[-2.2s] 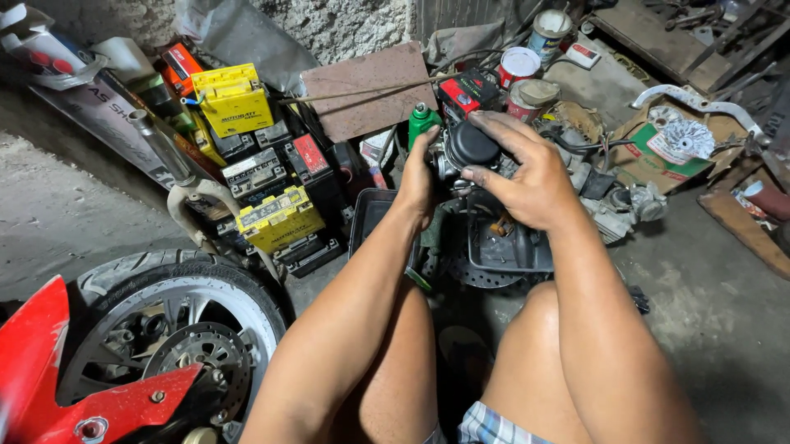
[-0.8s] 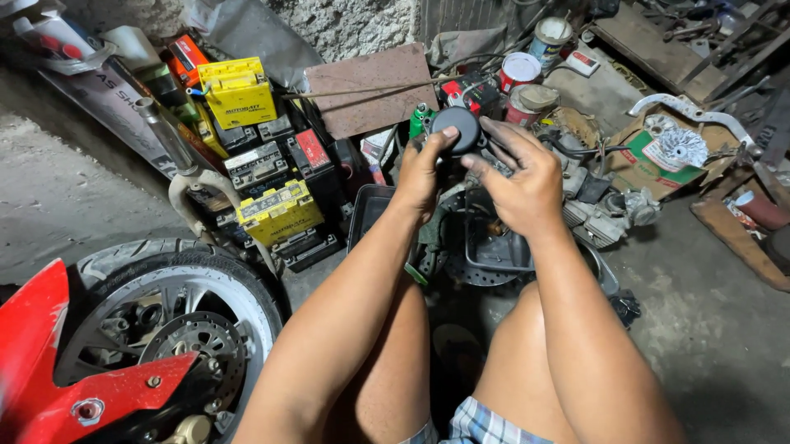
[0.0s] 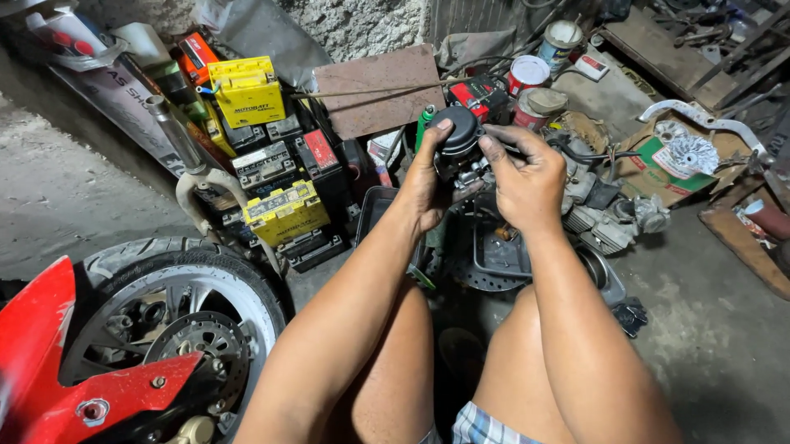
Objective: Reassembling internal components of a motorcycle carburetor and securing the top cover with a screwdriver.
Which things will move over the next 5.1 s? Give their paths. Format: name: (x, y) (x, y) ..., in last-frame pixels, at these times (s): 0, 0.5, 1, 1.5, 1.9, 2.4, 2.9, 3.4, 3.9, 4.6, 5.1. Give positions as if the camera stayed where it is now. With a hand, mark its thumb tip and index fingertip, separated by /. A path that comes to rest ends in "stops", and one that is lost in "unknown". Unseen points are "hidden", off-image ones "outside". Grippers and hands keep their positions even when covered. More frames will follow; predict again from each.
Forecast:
metal carburetor with black round cover: (457, 143) (465, 136) (474, 143) (485, 142) (487, 143) (467, 136) (461, 136) (472, 138) (471, 146) (478, 174) (492, 178)
left hand: (450, 120)/(470, 136) (468, 137)/(438, 139) (478, 141)/(433, 137) (511, 147)/(447, 126) (518, 151)/(452, 128) (475, 152)/(425, 118) (472, 154)/(425, 109) (489, 151)/(440, 113) (485, 129)/(448, 149) (494, 155)/(481, 178) (504, 159)/(489, 182)
right hand: (486, 136)/(488, 130) (461, 166)/(492, 103) (479, 170)/(504, 117) (490, 173)/(517, 119) (498, 174)/(517, 115) (475, 180)/(508, 116) (471, 175)/(494, 119) (477, 178)/(507, 124) (471, 178)/(489, 123) (512, 213)/(514, 207) (494, 234)/(497, 225)

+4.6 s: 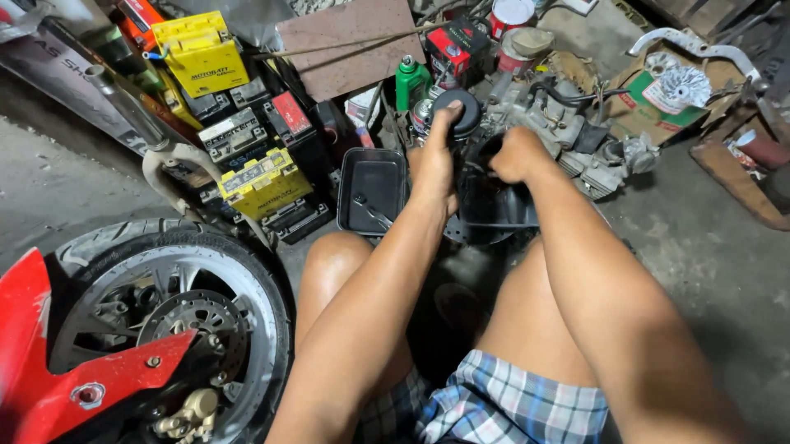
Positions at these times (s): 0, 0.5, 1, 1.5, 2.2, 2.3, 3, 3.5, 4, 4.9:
metal carburetor with black round cover: (456, 121) (471, 124) (476, 127) (483, 125) (478, 124) (477, 124) (475, 123) (474, 125) (470, 125) (457, 118)
left hand: (469, 96)/(460, 126) (481, 101)/(470, 130) (483, 103)/(477, 122) (489, 106)/(485, 128) (485, 102)/(485, 126) (483, 104)/(482, 127) (480, 104)/(481, 128) (480, 105)/(485, 128) (479, 100)/(482, 123) (466, 91)/(472, 113)
right hand: (499, 163)/(500, 156) (480, 185)/(483, 177) (483, 195)/(481, 192) (486, 202)/(488, 194) (481, 202)/(482, 194) (479, 203)/(481, 195) (475, 206)/(476, 197) (475, 204)/(476, 197) (476, 211)/(477, 204) (486, 172)/(489, 173)

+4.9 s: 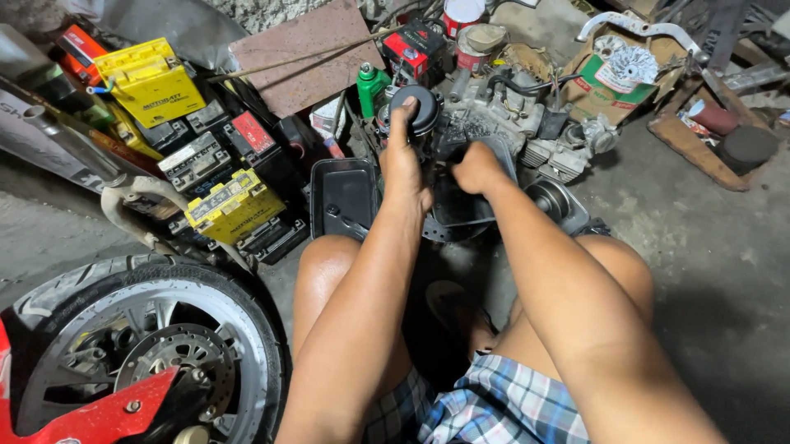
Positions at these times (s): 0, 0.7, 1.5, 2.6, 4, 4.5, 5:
metal carburetor with black round cover: (413, 117) (412, 114) (410, 113) (389, 110) (360, 106) (354, 115) (358, 116)
small metal screw: hidden hidden hidden (440, 88) (392, 88) (380, 96) (383, 97)
left hand: (417, 89)/(429, 110) (418, 88)/(429, 108) (416, 88)/(425, 109) (389, 93)/(401, 98) (373, 90)/(345, 114) (355, 95)/(327, 123) (359, 108)/(331, 133)
right hand: (454, 167)/(457, 168) (458, 168)/(467, 165) (431, 175)/(442, 167) (436, 100)/(439, 77) (399, 93)/(391, 82) (390, 97)/(370, 84) (389, 100)/(382, 90)

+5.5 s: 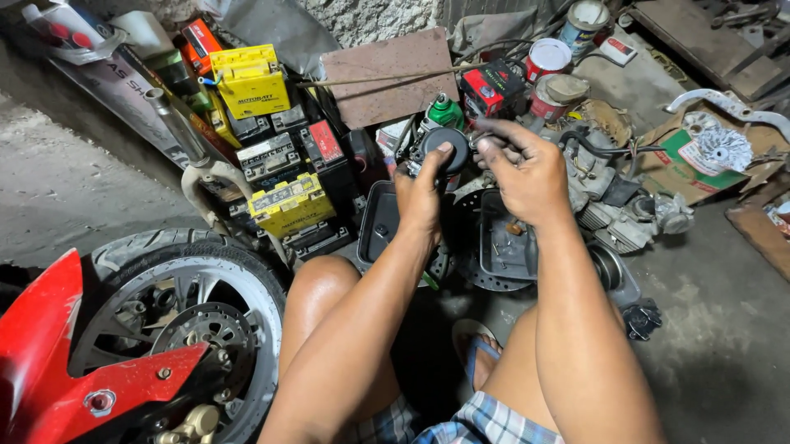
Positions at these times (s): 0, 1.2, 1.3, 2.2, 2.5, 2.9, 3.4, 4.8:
left hand: (440, 150)/(408, 163) (448, 156)/(412, 168) (449, 155)/(403, 166) (451, 146)/(411, 161) (451, 147)/(411, 162) (455, 143)/(412, 155) (448, 150)/(410, 160) (450, 152)/(408, 162)
right hand: (484, 144)/(478, 125) (482, 155)/(484, 139) (483, 152)/(476, 138) (480, 158)/(477, 151) (485, 150)/(475, 145) (484, 149)/(476, 144) (475, 151)/(469, 144) (521, 222)/(540, 216)

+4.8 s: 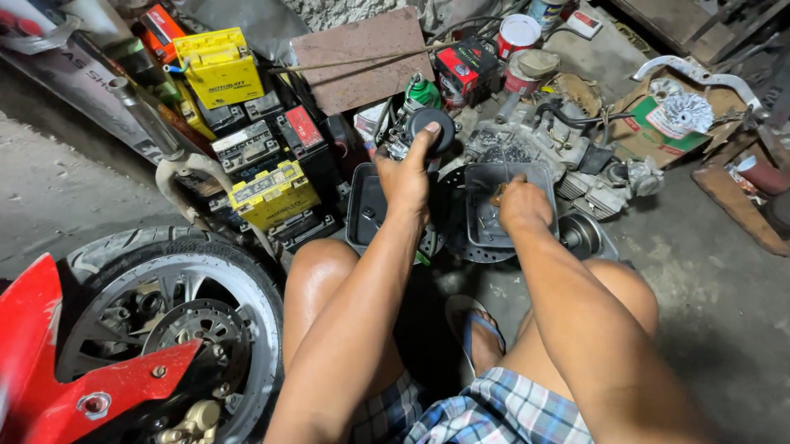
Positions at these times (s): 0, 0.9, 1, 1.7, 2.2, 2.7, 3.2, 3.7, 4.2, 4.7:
metal carburetor with black round cover: (420, 133) (375, 127) (373, 126) (374, 126) (381, 126) (374, 122) (363, 118) stops
left hand: (434, 125)/(391, 141) (408, 124)/(342, 131) (402, 127)/(337, 133) (410, 131)/(334, 124) (418, 141)/(333, 112) (418, 137)/(332, 111) (406, 136)/(315, 113) (400, 135)/(308, 112) (411, 136)/(313, 113) (405, 136)/(314, 118)
right hand: (505, 196)/(522, 188) (502, 166)/(491, 136) (494, 168)/(483, 139) (503, 174)/(495, 151) (515, 158)/(521, 145) (533, 127)/(531, 133) (527, 139)/(530, 133) (524, 144)/(535, 129) (549, 127)/(536, 155) (528, 135)/(531, 130)

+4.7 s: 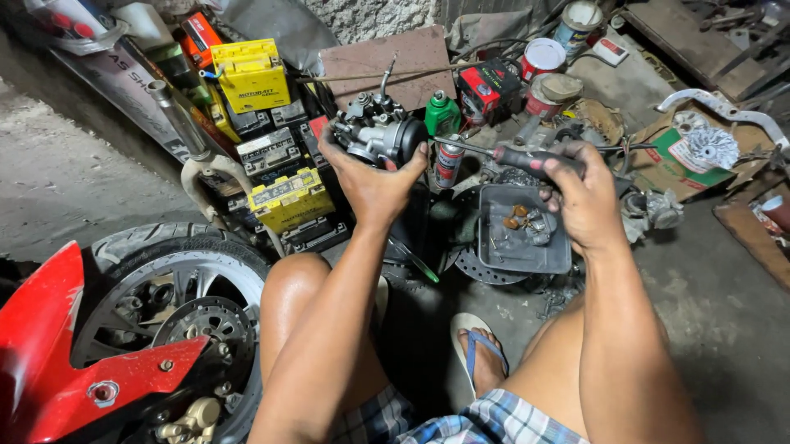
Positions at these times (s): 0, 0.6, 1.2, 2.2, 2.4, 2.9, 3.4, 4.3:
metal carburetor with black round cover: (379, 133) (376, 136) (380, 135) (382, 132) (381, 131) (380, 131) (383, 136) (392, 144)
right hand: (546, 158)/(550, 154) (558, 148)/(543, 162) (562, 148)/(547, 173) (564, 137)/(546, 164) (544, 151)/(544, 161) (552, 148)/(540, 165) (534, 166)/(541, 161) (558, 154)/(548, 174)

